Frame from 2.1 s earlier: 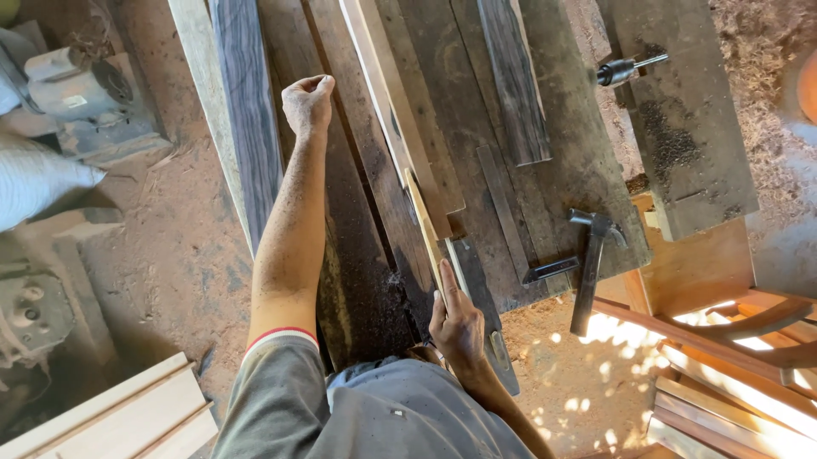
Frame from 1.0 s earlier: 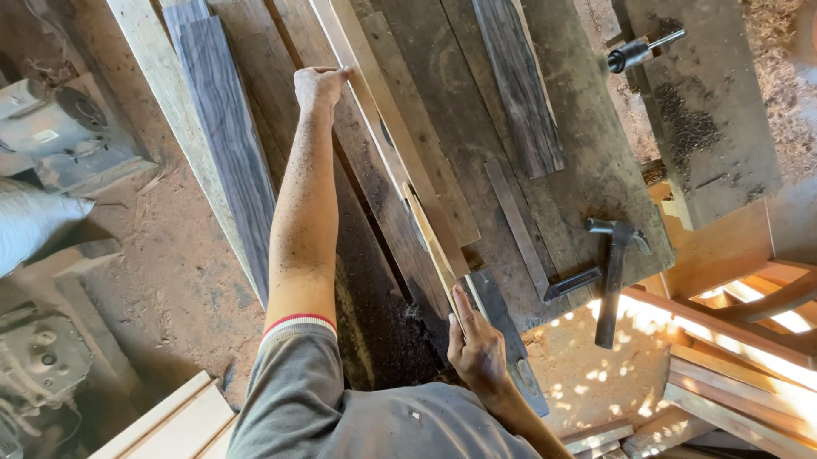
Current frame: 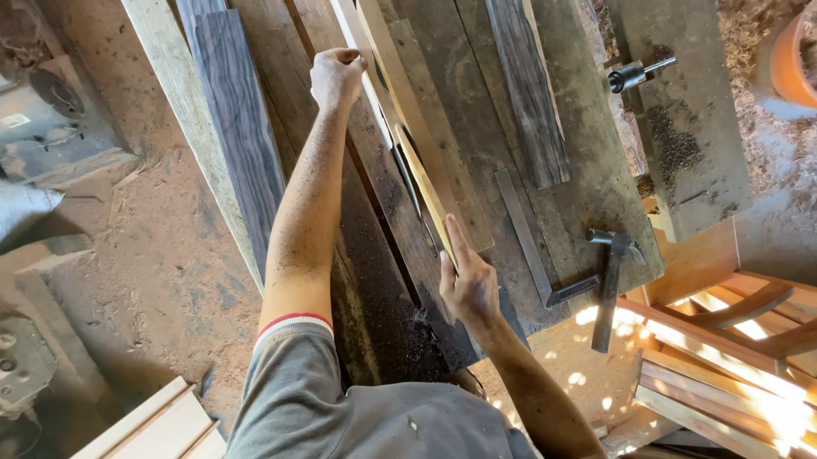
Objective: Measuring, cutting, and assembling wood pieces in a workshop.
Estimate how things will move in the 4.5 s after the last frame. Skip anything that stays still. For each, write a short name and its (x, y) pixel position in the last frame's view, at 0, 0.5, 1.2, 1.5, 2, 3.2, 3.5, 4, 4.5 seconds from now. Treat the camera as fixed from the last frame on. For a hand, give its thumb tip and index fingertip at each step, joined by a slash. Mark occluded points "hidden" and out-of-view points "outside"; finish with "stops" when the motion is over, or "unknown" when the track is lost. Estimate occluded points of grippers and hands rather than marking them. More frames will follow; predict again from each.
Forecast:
dark striped board with a pale face: (361, 61) (338, 14) outside (336, 92) (492, 411) (476, 375) (472, 376) (474, 374) (481, 354)
curved wooden push stick: (426, 194) (412, 152) (534, 242) (527, 232) (511, 242) stops
thin pale wood offcut: hidden hidden hidden hidden hidden hidden hidden (453, 408) (445, 449)
left hand: (365, 61)/(357, 52) (358, 26)/(336, 28) (333, 40)/(329, 38) (314, 160)/(312, 131) (446, 419)/(465, 396) (487, 400)/(436, 360) (494, 389)/(431, 353) (438, 365)/(444, 356) (421, 391)/(434, 377)
right hand: (442, 252)/(455, 217) (431, 205)/(442, 159) (541, 316)/(545, 280) (548, 304)/(562, 277) (613, 364)/(625, 357) (513, 434)/(512, 420) (513, 447)/(509, 415) (519, 437)/(503, 405) (528, 450)/(520, 401)

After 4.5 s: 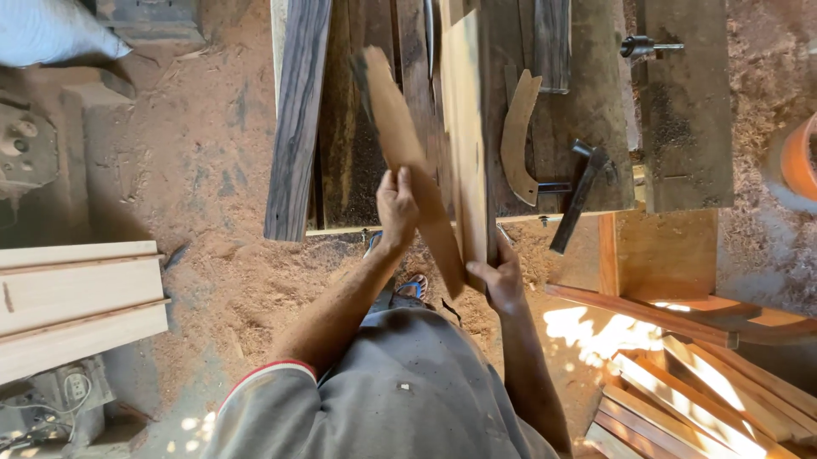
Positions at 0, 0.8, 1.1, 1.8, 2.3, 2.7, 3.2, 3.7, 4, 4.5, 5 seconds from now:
dark striped board with a pale face: (470, 140) (473, 202) (459, 178) (459, 170) (455, 165) (449, 164) (448, 158) (450, 151) (452, 144) (452, 131) (449, 116)
thin pale wood offcut: (411, 166) (312, 158) stops
left hand: (400, 171)/(415, 176) (430, 189)/(441, 164) (447, 156)/(436, 144) (459, 155)/(448, 131) (457, 146)/(447, 124) (455, 151)/(443, 134) (458, 166)/(443, 145) (458, 158)/(444, 138) (460, 151)/(447, 131) (460, 137)/(446, 118) (457, 122)/(444, 105)
right hand: (474, 266)/(484, 223) (477, 301)/(489, 257) (456, 265)/(472, 226) (462, 268)/(474, 229) (461, 263)/(463, 242) (460, 264)/(462, 245) (460, 261)/(462, 241) (461, 254)/(463, 234) (463, 247)/(463, 227) (458, 236)/(462, 214) (460, 214)/(460, 197)

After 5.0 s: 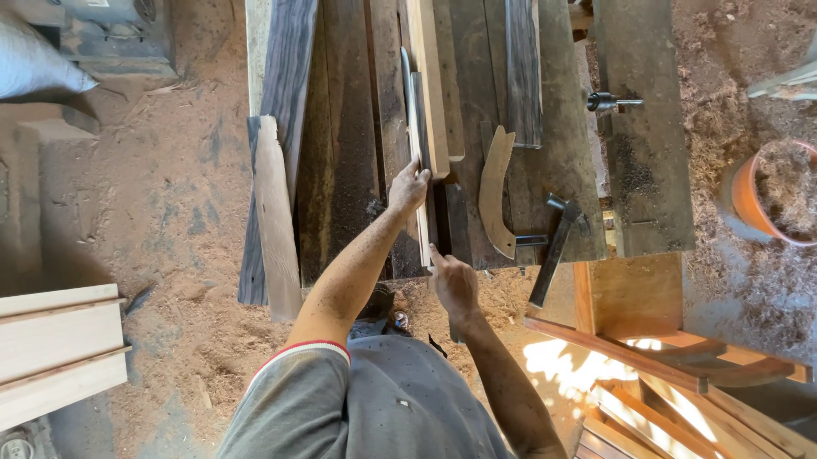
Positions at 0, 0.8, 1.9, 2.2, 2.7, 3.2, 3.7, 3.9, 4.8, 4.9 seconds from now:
dark striped board with a pale face: (420, 166) (416, 140) (416, 113) (417, 103) (423, 96) (419, 104) (419, 92) (419, 86) (425, 71) (424, 69)
curved wooden push stick: (492, 191) (492, 191) (492, 191) (492, 191) (502, 184) (477, 216) (447, 208) (443, 202) (446, 181) (445, 176)
left hand: (428, 171)/(415, 153) (427, 186)/(420, 171) (421, 202)/(422, 170) (416, 198)/(425, 164) (427, 186)/(432, 147) (425, 180)/(428, 139) (424, 175)/(428, 134) (423, 174)/(427, 133) (383, 152)/(383, 126) (374, 157)/(368, 135)
right hand: (434, 262)/(433, 245) (433, 232)/(430, 218) (431, 195)/(428, 193) (434, 192)/(427, 177) (490, 238)/(505, 206) (482, 281)/(497, 256) (451, 260)/(468, 231) (446, 256)/(466, 228) (445, 237)/(467, 206) (446, 233)/(466, 203)

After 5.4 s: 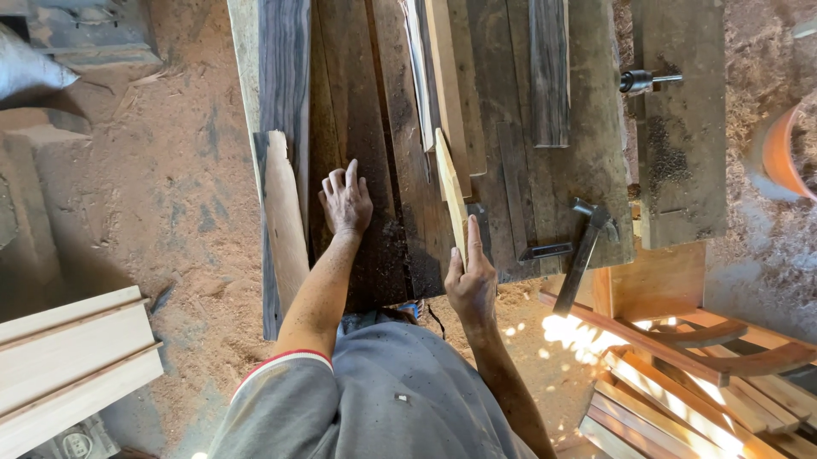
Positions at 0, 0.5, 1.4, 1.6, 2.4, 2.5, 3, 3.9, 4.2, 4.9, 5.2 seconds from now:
dark striped board with a pale face: (421, 71) (428, 68) (483, 82) (458, 47) (420, 38) (421, 31) outside outside outside outside outside
curved wooden push stick: (452, 194) (455, 182) (521, 193) (510, 174) (447, 136) (447, 129) (437, 59) (490, 113) (492, 172) (542, 161) (501, 168)
left hand: (362, 179)/(353, 160) (364, 177)/(357, 159) (357, 192)/(355, 180) (362, 188)/(357, 172) (358, 182)/(351, 165) (358, 182)/(350, 165) (358, 181)/(350, 165) outside outside outside outside
right hand: (456, 249)/(477, 218) (455, 241)/(478, 209) (451, 247)/(470, 216) (442, 249)/(461, 222) (446, 206)/(468, 173) (445, 198)/(467, 163) (437, 131)/(457, 93) (472, 228)/(492, 208) (471, 280)/(490, 252) (512, 264)/(534, 240) (498, 275)/(504, 238)

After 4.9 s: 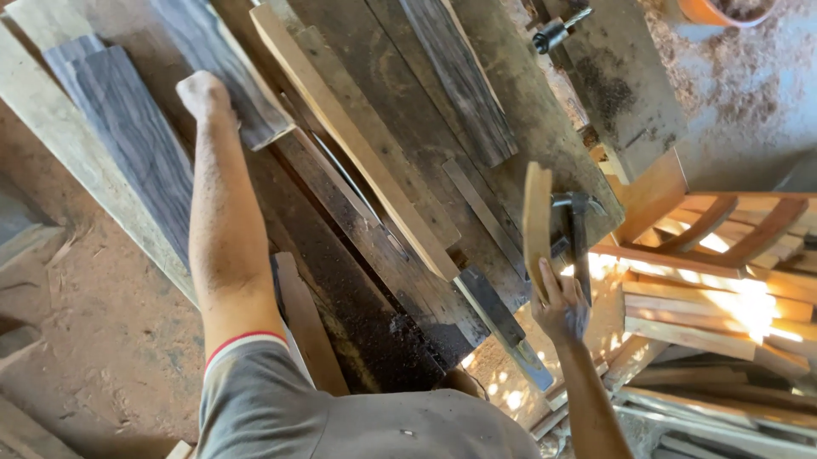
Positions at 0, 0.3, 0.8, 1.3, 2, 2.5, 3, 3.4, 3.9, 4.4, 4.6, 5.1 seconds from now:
dark striped board with a pale face: (227, 66) (224, 91) (353, 320) (396, 371) (398, 355) (403, 372) (401, 411) (299, 399) (307, 371) (303, 384) stops
curved wooden push stick: (537, 229) (502, 258) (545, 356) stops
metal try square with black handle: (495, 233) (495, 233) (525, 249) (525, 222) outside outside (487, 378) (538, 256) (558, 289) stops
dark striped board with a pale edge: (460, 77) (460, 77) (460, 77) (460, 77) (460, 77) (460, 77) (460, 77) (460, 77) (460, 77) (484, 64) (483, 61) (519, 108)
left hand: (207, 78)/(217, 78) (208, 95)/(236, 108) (343, 370)/(386, 330) (391, 417)/(429, 383) (392, 407)/(421, 368) (399, 430)/(426, 385) outside/(422, 420) (360, 437)/(317, 434) (358, 399)/(318, 403) (412, 427)/(402, 420) (415, 423)/(404, 412) (436, 397)/(423, 403)
right hand: (538, 285)/(547, 259) (529, 300)/(518, 269) (529, 276)/(537, 250) (543, 274)/(544, 250) (507, 411)/(477, 433) (503, 423)/(471, 451) (513, 370)/(511, 362) (530, 283)/(541, 253) (526, 217)/(556, 185) (502, 164)/(539, 121) (509, 164)/(550, 119) (604, 209)/(555, 208)

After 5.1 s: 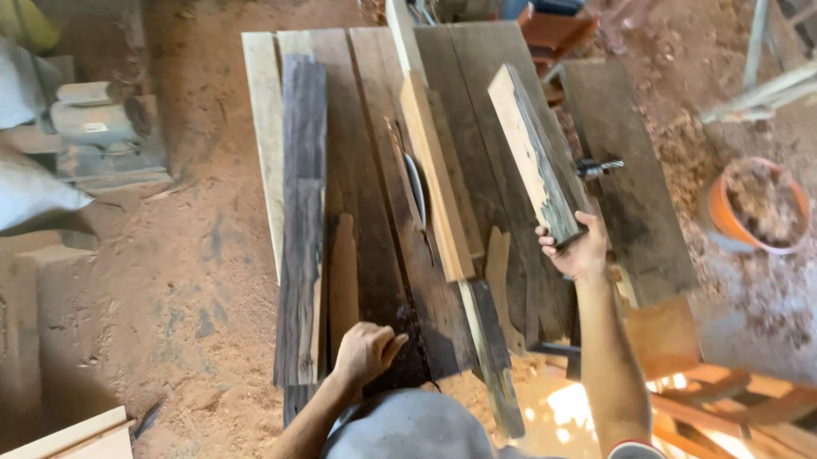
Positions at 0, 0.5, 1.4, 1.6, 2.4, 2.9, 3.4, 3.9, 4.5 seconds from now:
dark striped board with a pale edge: (536, 156) (571, 283) (570, 426) (557, 458) (526, 430) (496, 382) (487, 351) (482, 339) (479, 334)
left hand: (403, 340)/(389, 345) (492, 342)/(487, 323) (501, 388)/(494, 356) (505, 403)/(515, 379) (497, 377)/(472, 346) (465, 335)/(450, 313) (465, 307)/(446, 282) (460, 295)/(442, 272) (459, 293)/(439, 269)
right hand: (580, 213)/(545, 215) (605, 377)/(564, 345) outside/(551, 443) outside outside/(540, 451) (499, 457)/(505, 429) (490, 433)/(503, 394) (491, 420)/(491, 390) (484, 414)/(488, 388)

